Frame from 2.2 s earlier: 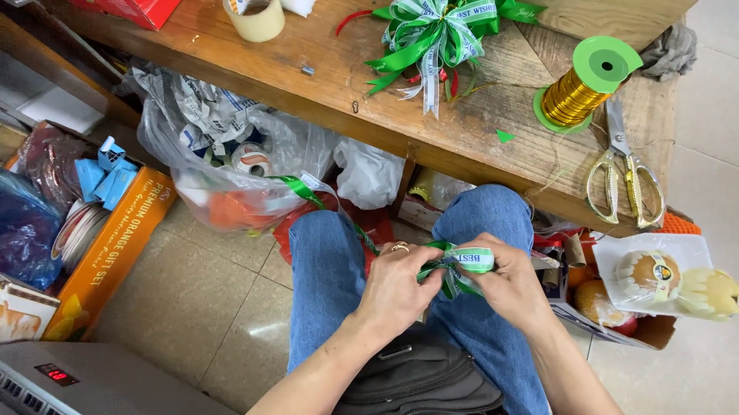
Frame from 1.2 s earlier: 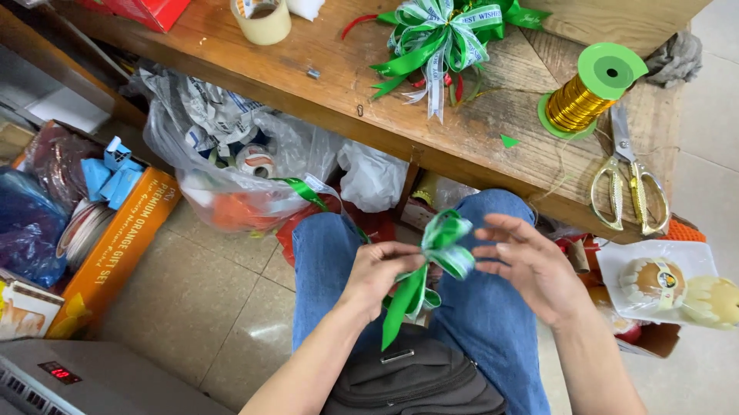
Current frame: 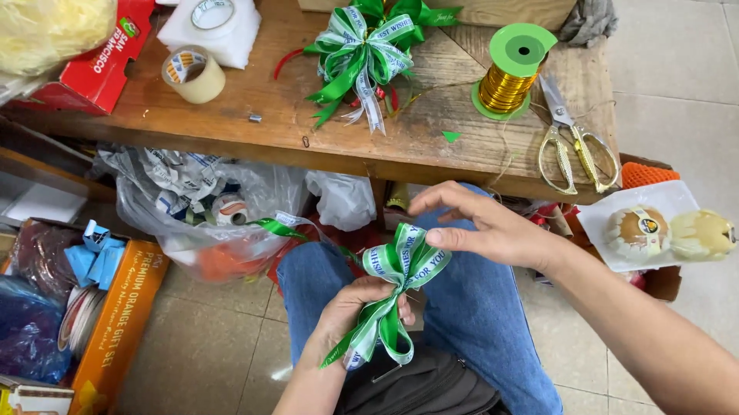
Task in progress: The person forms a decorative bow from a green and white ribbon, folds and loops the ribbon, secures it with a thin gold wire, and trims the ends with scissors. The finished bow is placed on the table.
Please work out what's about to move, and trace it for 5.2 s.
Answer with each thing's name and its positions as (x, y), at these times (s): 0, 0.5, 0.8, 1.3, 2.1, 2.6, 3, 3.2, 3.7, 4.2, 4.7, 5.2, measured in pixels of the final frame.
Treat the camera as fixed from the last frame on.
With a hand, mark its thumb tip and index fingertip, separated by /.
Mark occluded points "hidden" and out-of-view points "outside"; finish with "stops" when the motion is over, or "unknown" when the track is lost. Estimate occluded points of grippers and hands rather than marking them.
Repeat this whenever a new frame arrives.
green and white ribbon bow: (396, 286) (324, 258) (294, 254) (307, 234) (376, 233) (357, 234) (343, 234) (336, 235) (312, 240) (321, 242) (326, 240) (343, 257)
gold-handled scissors: (572, 136) (572, 136) (572, 136) (572, 136) (572, 136) (572, 136) (562, 134) (569, 158) (486, 259) (467, 223) (564, 138) (568, 154)
piece of thin gold wire: (425, 91) (425, 91) (425, 91) (436, 123) (460, 190) (435, 207) (429, 185) (426, 176) (392, 192) (379, 203) (402, 208) (391, 256)
left hand: (393, 287)/(402, 297) (322, 261)/(333, 257) (293, 255)/(307, 254) (306, 240)/(316, 233) (374, 235)/(380, 240) unknown
right hand: (431, 238)/(411, 222) (504, 191)/(498, 187) (567, 174)/(562, 170) (394, 129)/(387, 108) (441, 278)/(435, 265) (427, 271)/(427, 255) (550, 163)/(581, 141) (571, 173)/(576, 168) (502, 274)/(485, 266) (470, 234)/(468, 222) (545, 169)/(561, 152) (433, 243)/(429, 243)

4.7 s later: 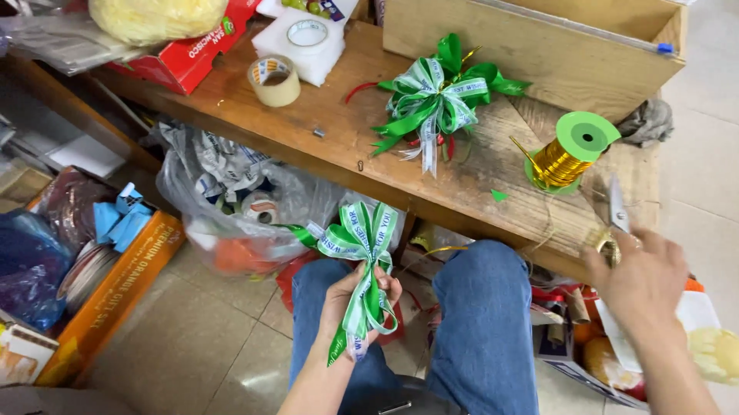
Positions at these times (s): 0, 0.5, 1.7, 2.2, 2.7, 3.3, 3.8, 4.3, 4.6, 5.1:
green and white ribbon bow: (366, 264) (379, 285) (403, 290) (391, 289) (405, 274) (401, 277) (401, 284) (403, 300) (406, 298) (406, 306)
piece of thin gold wire: (436, 251) (415, 294) (383, 274) (370, 282) (395, 289) (397, 301) (403, 302) (410, 302) (417, 298) (424, 291)
left hand: (367, 263)/(374, 270) (376, 285)/(378, 288) (402, 293)/(396, 282) (389, 287)/(386, 281) (394, 289)/(395, 288) (380, 301)/(389, 291) (393, 290)/(399, 288) (398, 287)/(403, 277) (401, 287)/(406, 277) (406, 290)/(411, 281)
right hand: (587, 252)/(606, 239) (467, 294)/(461, 293) (431, 295)/(424, 293) (429, 307)/(421, 293) (396, 311)/(392, 295) (387, 304)/(378, 279) (400, 299)/(394, 290) (423, 312)/(418, 302) (420, 311)/(421, 296) (419, 311)/(411, 308)

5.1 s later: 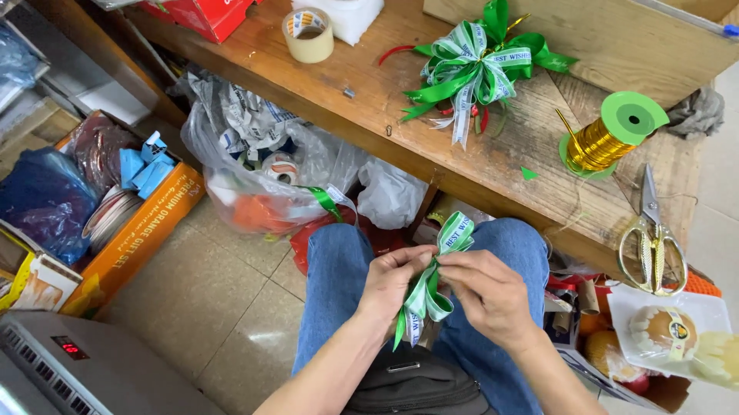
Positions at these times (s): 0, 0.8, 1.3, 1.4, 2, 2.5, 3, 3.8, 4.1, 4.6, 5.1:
green and white ribbon bow: (432, 272) (443, 283) (450, 269) (446, 246) (456, 259) (459, 259) (461, 259) (461, 263) (454, 263) (455, 276) (447, 264)
piece of thin gold wire: (451, 259) (463, 248) (475, 245) (487, 246) (454, 267) (468, 304) (488, 283) (459, 285) (451, 272) (452, 282) (450, 260)
left hand: (432, 257)/(437, 250) (443, 269)/(448, 261) (445, 273)/(450, 258) (446, 273)/(454, 267) (446, 269)/(432, 266) (448, 273)/(425, 279) (450, 275)/(425, 288) (452, 278)/(423, 291) (446, 277)/(425, 282) (443, 290)/(429, 288) (432, 262)/(431, 255)
right hand: (447, 276)/(439, 273) (453, 277)/(452, 280) (462, 259)/(465, 269) (467, 269)/(475, 275) (458, 285)/(471, 268) (467, 275)/(464, 274) (465, 282)/(467, 282) (463, 273)/(463, 283) (470, 285)/(470, 284) (470, 283)/(468, 277) (614, 219)/(614, 214)

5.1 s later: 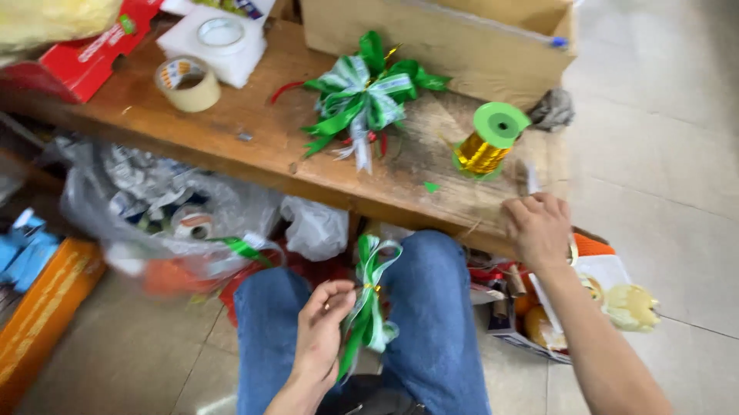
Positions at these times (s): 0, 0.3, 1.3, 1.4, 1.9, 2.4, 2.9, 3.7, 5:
green and white ribbon bow: (369, 294) (364, 277) (396, 296) (392, 283) (376, 270) (374, 281) (367, 292) (379, 300) (380, 296)
piece of thin gold wire: (372, 288) (364, 269) (399, 321) (387, 298) (380, 290) (373, 282) (366, 291) hidden (362, 299)
left hand: (355, 295)/(353, 288) (347, 291)/(350, 273) (374, 303)/(365, 284) (372, 299)/(364, 278) (357, 308)/(342, 324) (362, 320)/(332, 276) (377, 311)/(368, 294) (376, 310)/(370, 297) (378, 320)/(374, 301)
right hand: (508, 213)/(507, 208) (420, 301)/(421, 251) (436, 289)/(423, 291) (460, 281)/(423, 277) (452, 269)/(411, 264) (389, 301)/(391, 287) (387, 302)/(388, 288) (406, 297)/(396, 286) (397, 305)/(399, 285)

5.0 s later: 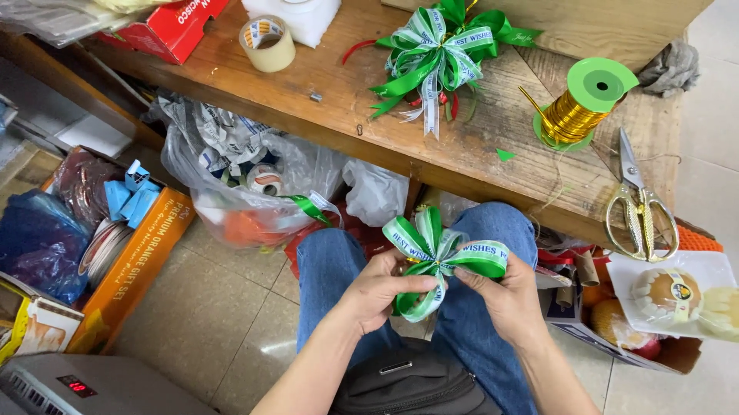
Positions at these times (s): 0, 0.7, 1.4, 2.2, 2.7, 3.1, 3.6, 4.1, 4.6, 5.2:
green and white ribbon bow: (439, 261) (443, 257) (440, 259) (458, 263) (480, 236) (498, 206) (430, 241) (467, 256) (447, 225) (446, 231)
piece of thin gold wire: (420, 262) (430, 278) (440, 261) (457, 264) (480, 238) (463, 232) (440, 224) (463, 239) (429, 218) (426, 225)
left hand: (436, 283)/(432, 265) (429, 265)/(423, 257) (437, 267)/(430, 258) (434, 282)/(425, 250) (446, 264)/(445, 241) (425, 224)/(461, 226) (412, 235)/(408, 220) (397, 244)/(378, 198) (473, 239)/(453, 215) (427, 226)/(432, 221)
right hand: (456, 272)/(460, 253) (446, 275)/(443, 245) (448, 267)/(447, 254) (480, 240)/(478, 237) (510, 214)/(496, 211) (526, 224)/(493, 199) (522, 281)/(516, 263) (476, 231)/(469, 221) (492, 214)/(481, 195) (463, 243)/(461, 220)

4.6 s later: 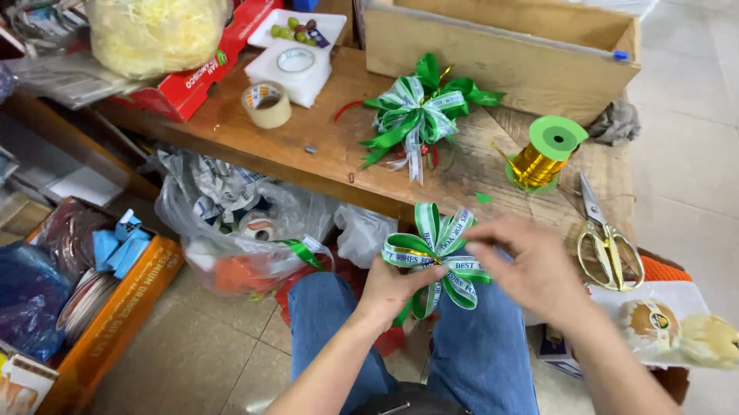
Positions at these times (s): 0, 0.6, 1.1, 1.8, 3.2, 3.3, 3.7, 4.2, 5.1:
green and white ribbon bow: (434, 261) (433, 267) (450, 301) (442, 295) (429, 284) (424, 286) (430, 299) (438, 308) (438, 314)
piece of thin gold wire: (418, 255) (415, 261) (427, 306) (433, 298) (428, 284) (421, 285) (418, 295) (429, 305) hidden
left hand: (458, 272)/(438, 252) (416, 262)/(421, 258) (454, 313)/(443, 284) (429, 286)/(424, 281) (416, 270)/(422, 279) (413, 268)/(423, 279) (410, 268)/(420, 287) (424, 280)/(427, 296) (415, 273)/(424, 295)
right hand: (472, 249)/(461, 232) (449, 276)/(446, 255) (458, 265)/(464, 253) (459, 284)/(459, 283) (449, 289)/(444, 274) (436, 299)/(431, 278) (437, 307)/(437, 302) (441, 316)/(444, 312) (444, 329)/(440, 320)

